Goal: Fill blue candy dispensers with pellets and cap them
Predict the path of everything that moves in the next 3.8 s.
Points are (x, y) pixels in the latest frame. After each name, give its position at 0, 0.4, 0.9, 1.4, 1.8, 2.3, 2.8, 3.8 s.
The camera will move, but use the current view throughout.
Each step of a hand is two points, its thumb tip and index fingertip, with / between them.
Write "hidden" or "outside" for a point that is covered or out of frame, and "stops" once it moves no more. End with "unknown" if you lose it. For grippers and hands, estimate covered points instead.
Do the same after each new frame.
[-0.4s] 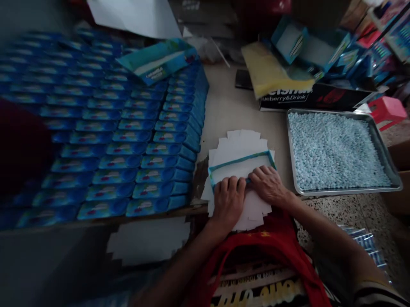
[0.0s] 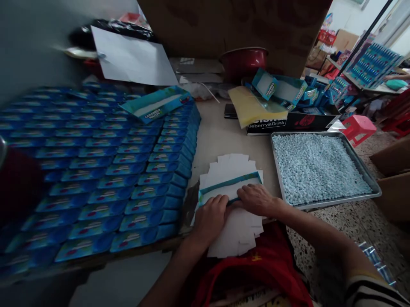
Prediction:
folded blue cardboard box: (231, 189) (265, 83) (256, 87) stops
flat white cardboard box blank: (232, 209) (232, 209) (234, 203) (234, 198) (244, 201) (240, 201) (239, 200) (241, 215)
left hand: (227, 204)/(226, 207) (220, 182)/(214, 173) (239, 176)/(236, 155) (228, 156)/(219, 148) (230, 167)/(225, 149) (229, 154)/(224, 154) (218, 177)/(225, 172) (228, 194)/(234, 178)
right hand: (239, 203)/(243, 199) (274, 102)/(268, 103) (249, 175)/(254, 163) (255, 171)/(260, 163) (258, 170)/(259, 157) (253, 174)/(263, 148) (261, 172)/(264, 165) (253, 180)/(249, 178)

